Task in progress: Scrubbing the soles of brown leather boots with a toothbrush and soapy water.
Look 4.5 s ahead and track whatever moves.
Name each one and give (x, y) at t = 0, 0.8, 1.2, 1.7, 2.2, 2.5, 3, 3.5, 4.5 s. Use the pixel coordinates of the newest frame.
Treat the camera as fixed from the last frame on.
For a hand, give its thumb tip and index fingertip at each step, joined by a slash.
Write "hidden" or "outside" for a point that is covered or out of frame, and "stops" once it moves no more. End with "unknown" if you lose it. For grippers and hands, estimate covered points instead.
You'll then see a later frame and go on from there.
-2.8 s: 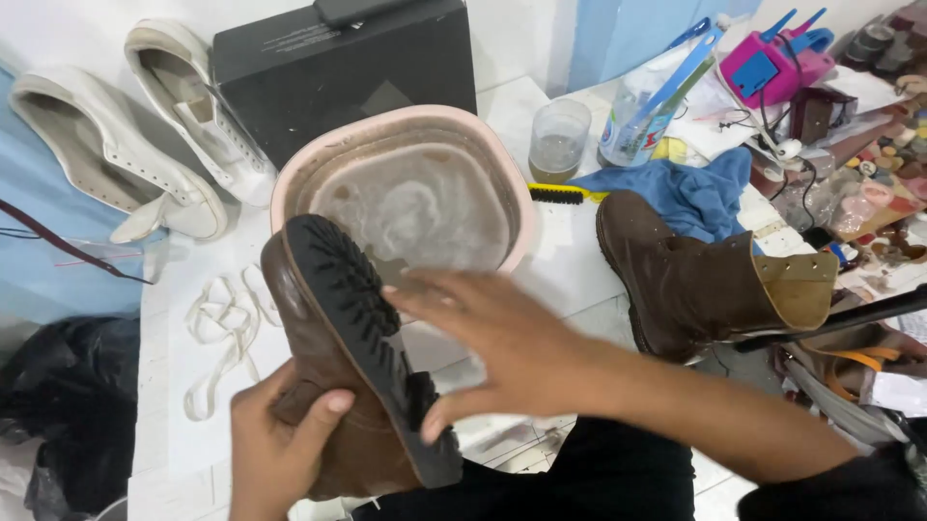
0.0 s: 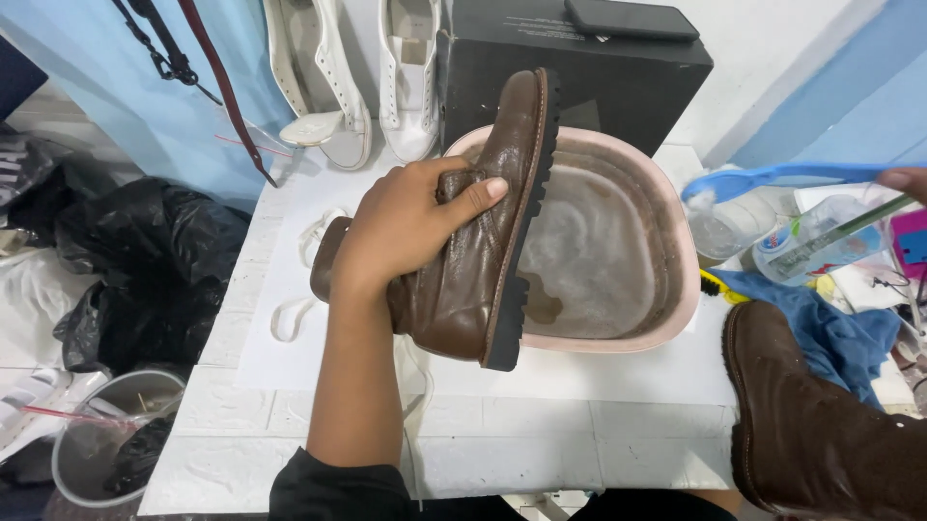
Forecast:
brown leather boot with black sole: (471, 239) (493, 248) (496, 248) (503, 249) (502, 248) (505, 239) (500, 251) stops
blue scrub brush with white bristles: hidden (672, 214) (669, 198) (670, 203) (660, 208) (654, 214) (636, 232) (631, 234) (644, 211)
left hand: (504, 185)/(487, 201) (510, 197)/(523, 211) (515, 189)/(525, 207) (525, 194)/(530, 209) (532, 195)/(535, 210) (527, 193)/(530, 213) stops

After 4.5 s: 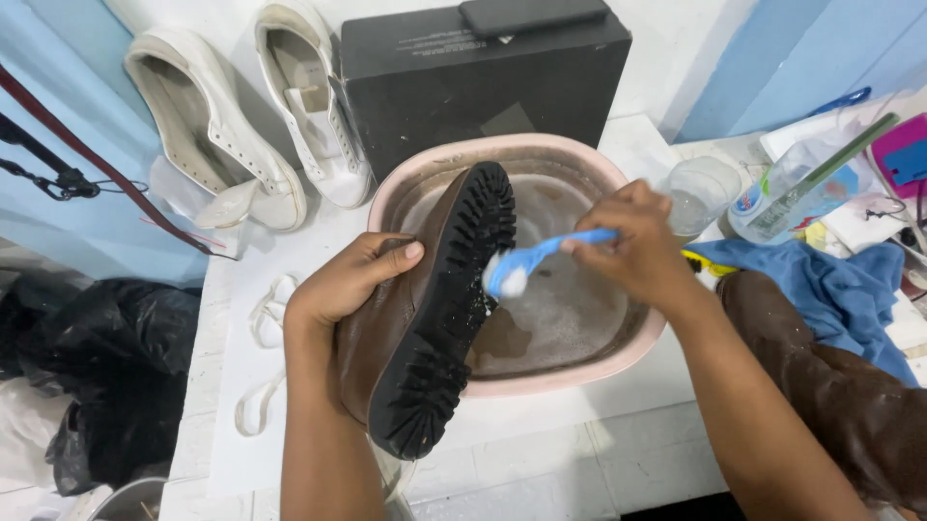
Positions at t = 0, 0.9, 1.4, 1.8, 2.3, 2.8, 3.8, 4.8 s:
blue scrub brush with white bristles: (565, 242) (524, 287) (541, 256) (532, 279) (552, 241) (597, 247) (636, 220) outside
right hand: (564, 248)/(582, 249) (534, 283)/(549, 280) (540, 274)/(551, 272) (539, 281)/(551, 280) (554, 256)/(561, 255) (602, 248)/(611, 249) (651, 218)/(666, 210) (848, 171)/(849, 183)

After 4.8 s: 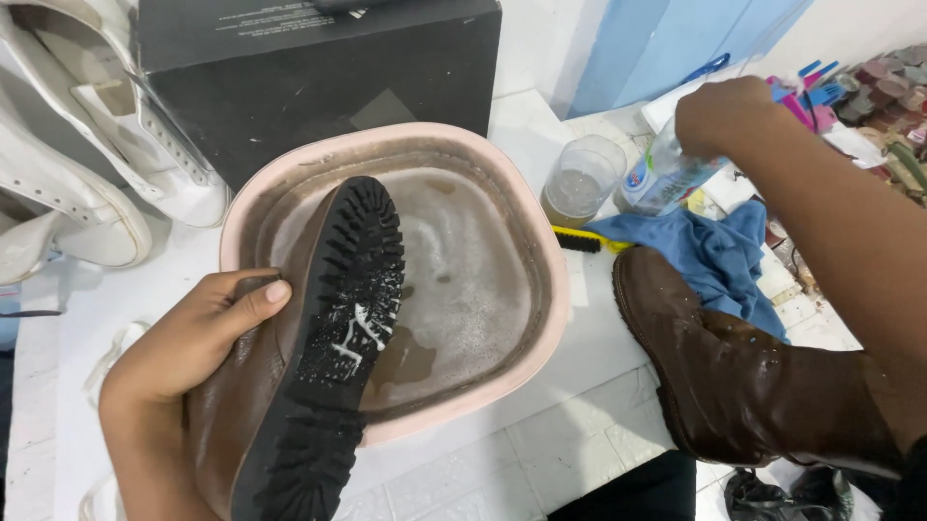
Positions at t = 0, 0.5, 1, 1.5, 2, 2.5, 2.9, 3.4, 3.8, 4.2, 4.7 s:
brown leather boot with black sole: (297, 362) (299, 363) (292, 371) (288, 375) (283, 371) (267, 385) (266, 375) (255, 379) (292, 369) (307, 377) (298, 375)
blue scrub brush with white bristles: (779, 91) (780, 76) (791, 119) (792, 107) (579, 161) (431, 206) (444, 157) (416, 194) (437, 180) (415, 229) (415, 222)
left hand: (287, 284)/(314, 303) (286, 288)/(310, 317) (284, 292)/(315, 309) (276, 300)/(314, 306) (270, 292)/(311, 288) (260, 292)/(309, 278) (268, 301)/(317, 282) (249, 307)/(289, 287) (312, 288)/(334, 288) (301, 282)/(319, 276) (299, 288)/(317, 285)
right hand: (709, 133)/(711, 145) (716, 121)/(721, 137) (775, 117)/(804, 95) (804, 104)/(835, 92) (587, 165)/(604, 154) (433, 200)/(450, 191) (443, 164)/(466, 155) (403, 193)/(439, 182) (421, 198)/(454, 183) (414, 218)/(446, 196) (407, 225)/(444, 207)

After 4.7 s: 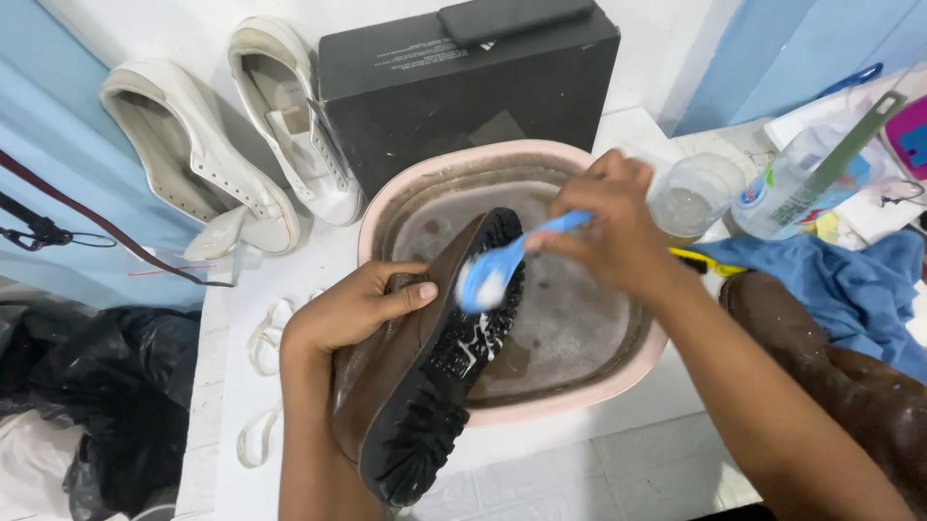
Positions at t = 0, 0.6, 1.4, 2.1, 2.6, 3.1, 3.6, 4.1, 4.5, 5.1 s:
brown leather boot with black sole: (424, 359) (427, 356) (427, 353) (427, 354) (420, 355) (423, 355) (429, 338) (421, 332) stops
blue scrub brush with white bristles: (535, 236) (567, 203) (585, 185) (601, 187) (565, 220) (577, 240) (550, 286) (541, 304) (528, 314) (488, 376)
left hand: (434, 285)/(443, 284) (425, 286)/(441, 283) (424, 288)/(441, 286) (423, 292)/(442, 283) (424, 292)/(445, 281) (412, 284)/(432, 274) (430, 285)/(451, 275) (411, 273)/(432, 265) (425, 281)/(445, 277) (439, 287)/(452, 285)
right hand: (527, 238)/(562, 224) (554, 209)/(584, 204) (562, 197)/(588, 189) (576, 200)/(606, 193) (553, 228)/(584, 215) (567, 247)/(600, 231) (533, 302)/(566, 286) (527, 321)/(560, 307) (523, 325)/(562, 312) (490, 371)/(527, 348)

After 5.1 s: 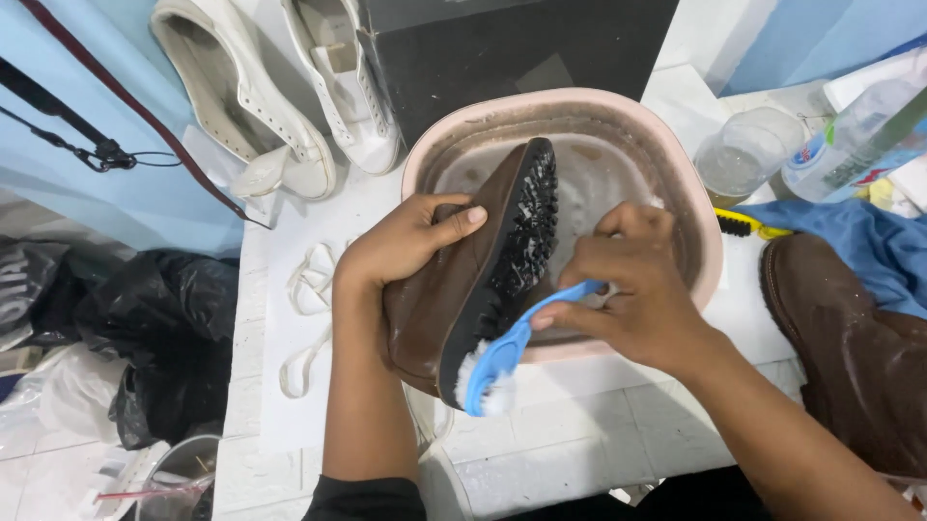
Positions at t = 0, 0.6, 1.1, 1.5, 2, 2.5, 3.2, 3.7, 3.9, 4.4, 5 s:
blue scrub brush with white bristles: (536, 314) (531, 308) (574, 252) (536, 329) (579, 295) (584, 286) (556, 321) (603, 243) (588, 245) (579, 242) (596, 217)
left hand: (492, 223)/(500, 227) (498, 220)/(505, 225) (500, 218)/(508, 222) (495, 213)/(506, 218) (493, 214)/(503, 215) (495, 218)/(507, 218) (487, 213)/(499, 216) (486, 209)/(495, 216) (465, 210)/(475, 214) (476, 217)/(491, 216) (470, 215)/(486, 214)
right hand: (539, 309)/(575, 289) (534, 299)/(572, 280) (558, 272)/(590, 256) (545, 322)/(580, 304) (568, 308)/(604, 289) (568, 306)/(602, 286) (555, 319)/(591, 302) (595, 253)/(633, 240) (576, 257)/(611, 241) (581, 237)/(617, 223) (586, 220)/(618, 207)

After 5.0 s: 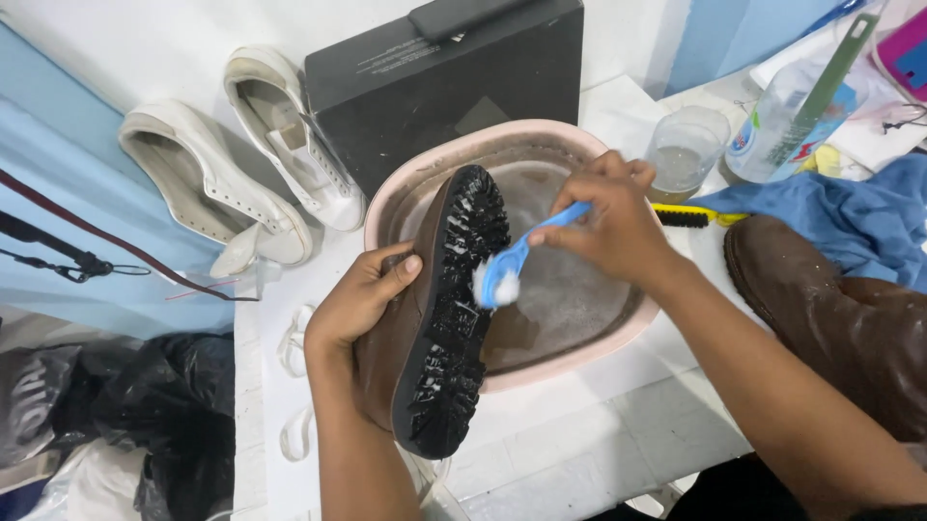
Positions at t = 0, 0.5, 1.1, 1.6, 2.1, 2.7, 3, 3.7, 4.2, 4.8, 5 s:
blue scrub brush with white bristles: (539, 232) (531, 192) (512, 247) (539, 257) (507, 227) (536, 265) (522, 283) (521, 290) (525, 279) (536, 234) (528, 243)
right hand: (529, 236)/(557, 220) (523, 204)/(544, 190) (504, 257)/(533, 242) (525, 272)/(552, 253) (505, 236)/(534, 213) (527, 276)/(556, 257) (506, 298)/(536, 278) (516, 295)/(547, 275) (513, 293)/(542, 269) (522, 241)/(552, 224) (514, 256)/(545, 244)

